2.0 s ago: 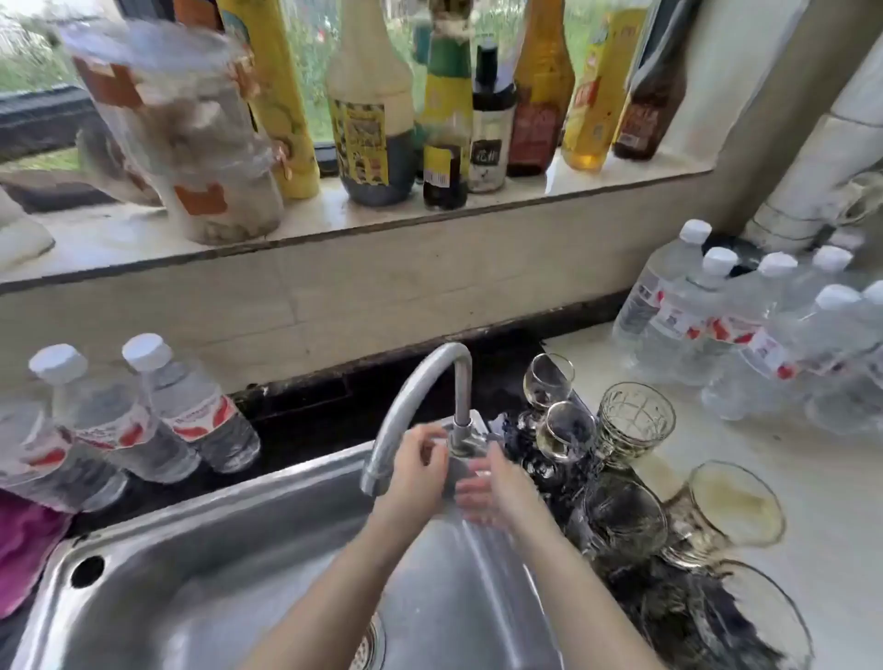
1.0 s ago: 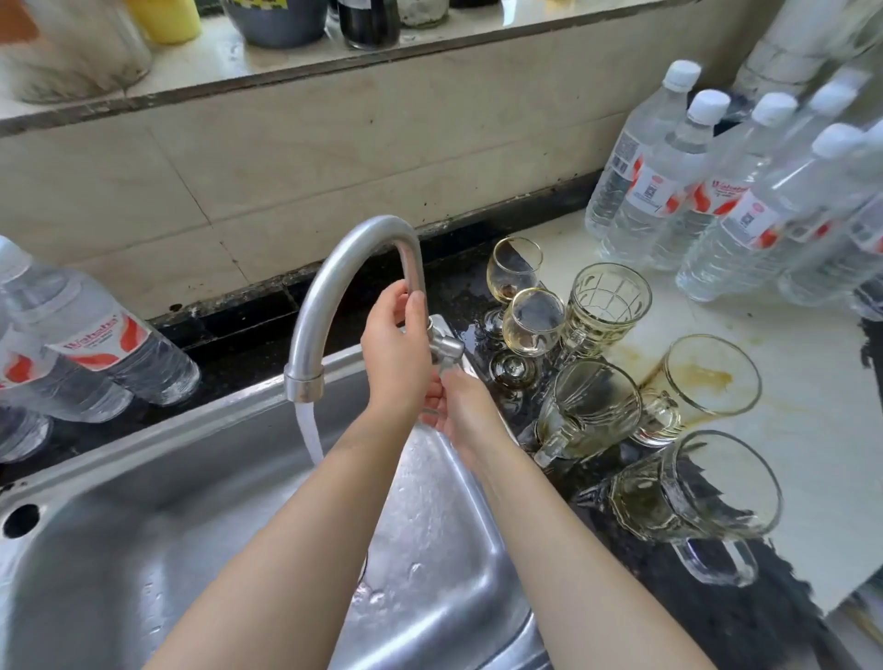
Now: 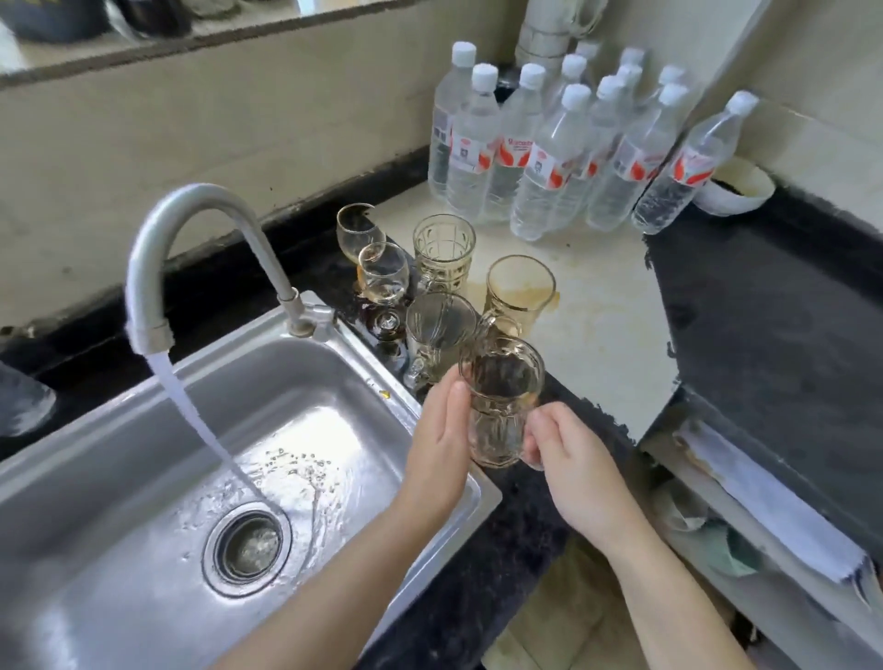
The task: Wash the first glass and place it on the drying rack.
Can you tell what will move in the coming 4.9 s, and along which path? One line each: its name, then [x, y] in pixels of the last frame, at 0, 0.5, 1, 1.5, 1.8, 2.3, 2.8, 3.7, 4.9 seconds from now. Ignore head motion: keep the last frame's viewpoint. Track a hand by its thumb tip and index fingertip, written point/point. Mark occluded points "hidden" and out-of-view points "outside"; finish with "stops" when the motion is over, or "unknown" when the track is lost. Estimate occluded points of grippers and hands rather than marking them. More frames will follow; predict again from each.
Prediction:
clear faceted glass mug: [501, 401] [233, 483] [162, 484] [174, 468] [166, 466] [171, 459] [176, 464] [166, 464] [206, 511]
left hand: [465, 374]/[474, 361] [156, 506]/[204, 489] [107, 499]/[164, 487] [120, 468]/[166, 457] [120, 470]/[173, 456] [117, 460]/[160, 459] [128, 462]/[177, 455] [133, 468]/[152, 468] [146, 507]/[202, 510]
right hand: [533, 407]/[528, 445] [261, 432]/[255, 427] [174, 447]/[159, 477] [176, 411]/[162, 433] [175, 429]/[152, 445] [190, 463]/[174, 470] [181, 438]/[171, 443] [199, 457]/[185, 460] [165, 542]/[147, 553]

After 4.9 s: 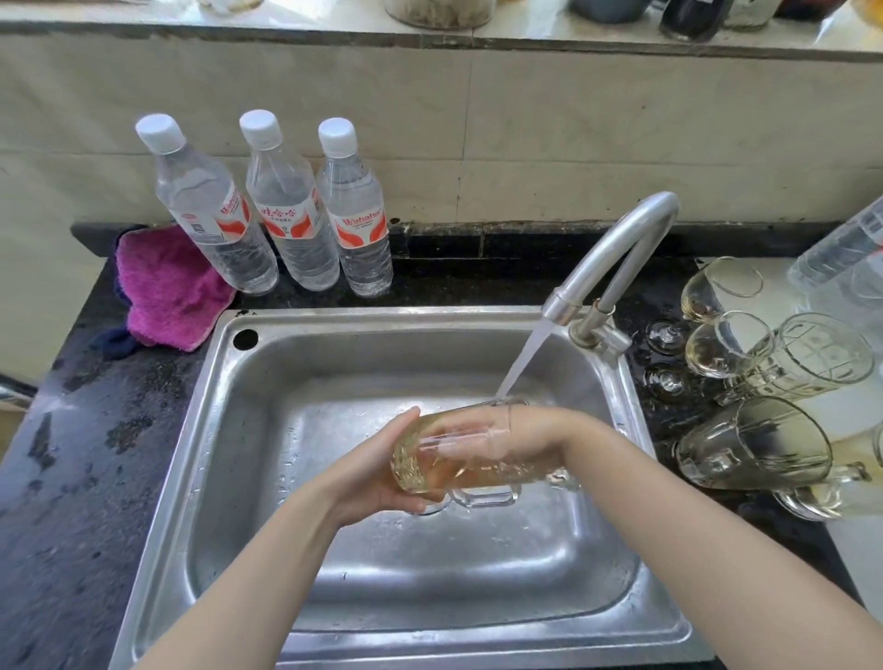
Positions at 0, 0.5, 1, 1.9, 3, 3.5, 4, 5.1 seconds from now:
clear faceted glass mug: [462, 449] [449, 459] [441, 453] [443, 457] [467, 399] [469, 406] [454, 407] [453, 414]
left hand: [425, 412]/[455, 443] [409, 403]/[447, 426] [404, 402]/[425, 425] [411, 389]/[431, 409] [424, 382]/[448, 394] [425, 390]/[451, 404] [418, 387]/[446, 407] [424, 398]/[461, 415]
right hand: [435, 455]/[413, 449] [409, 432]/[391, 439] [399, 441]/[381, 448] [400, 436]/[381, 445] [516, 370]/[496, 380] [493, 380]/[479, 384] [503, 415]/[484, 415] [478, 407]/[471, 411]

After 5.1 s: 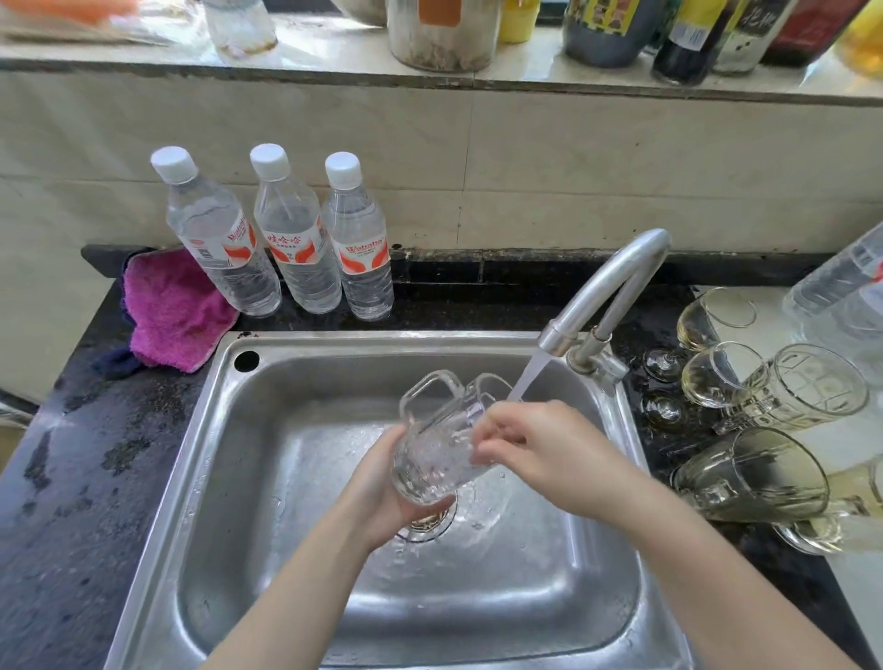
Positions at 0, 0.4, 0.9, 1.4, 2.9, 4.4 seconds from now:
clear faceted glass mug: [450, 441] [451, 423] [456, 445] [463, 462] [500, 414] [494, 423]
left hand: [421, 423]/[458, 442] [409, 403]/[441, 416] [420, 410]/[438, 429] [427, 417]/[463, 447] [511, 381]/[483, 338] [500, 384]/[494, 397]
right hand: [475, 435]/[468, 438] [469, 414]/[461, 415] [484, 462]/[463, 441] [442, 462]/[410, 437] [521, 385]/[513, 413] [530, 369]/[501, 371]

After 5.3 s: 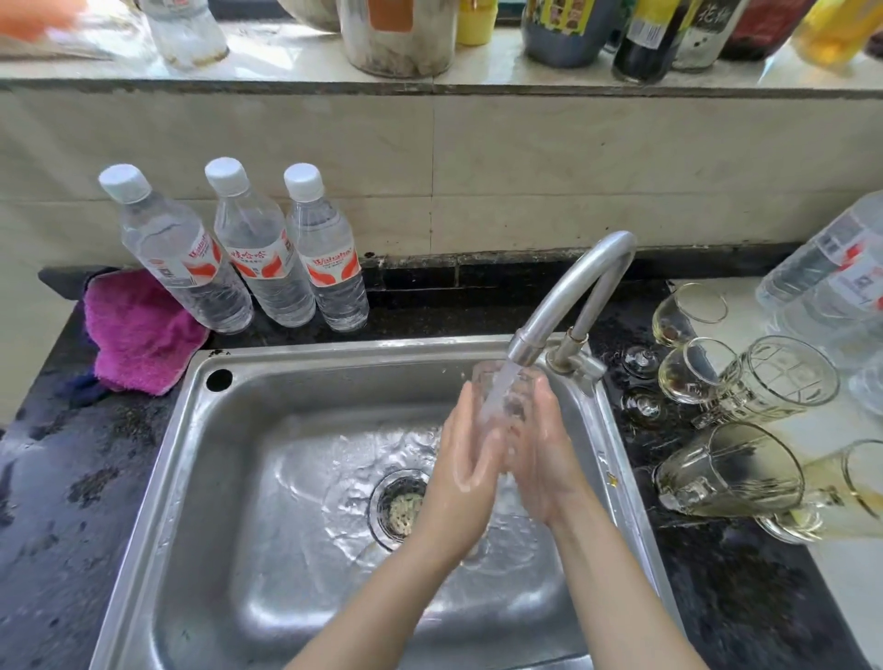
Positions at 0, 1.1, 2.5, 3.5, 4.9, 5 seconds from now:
clear faceted glass mug: [502, 412] [464, 444] [470, 419] [512, 444] [447, 419] [443, 414]
left hand: [507, 423]/[481, 373] [495, 430]/[458, 367] [446, 379]/[505, 402] [522, 375]/[539, 385] [480, 408]/[434, 371] [475, 402]/[428, 362]
right hand: [532, 377]/[486, 372] [499, 415]/[509, 454] [479, 390]/[477, 356] [482, 475]/[512, 390] [478, 378]/[491, 420] [486, 369]/[490, 405]

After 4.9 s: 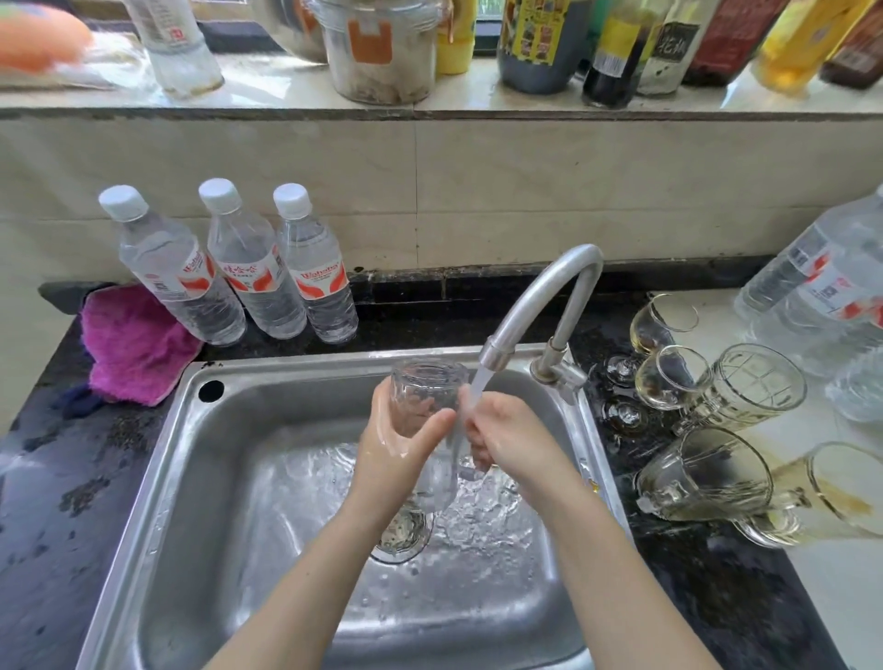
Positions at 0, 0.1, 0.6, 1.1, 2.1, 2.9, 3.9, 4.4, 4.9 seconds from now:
clear faceted glass mug: [428, 426] [424, 420] [475, 428] [425, 412] outside hidden hidden hidden hidden
left hand: [458, 413]/[418, 379] [453, 408]/[412, 371] [500, 460]/[473, 385] [450, 422]/[419, 367] outside unknown
right hand: [457, 385]/[469, 425] [465, 376]/[468, 411] [507, 445]/[496, 470] [459, 398]/[452, 435] outside unknown

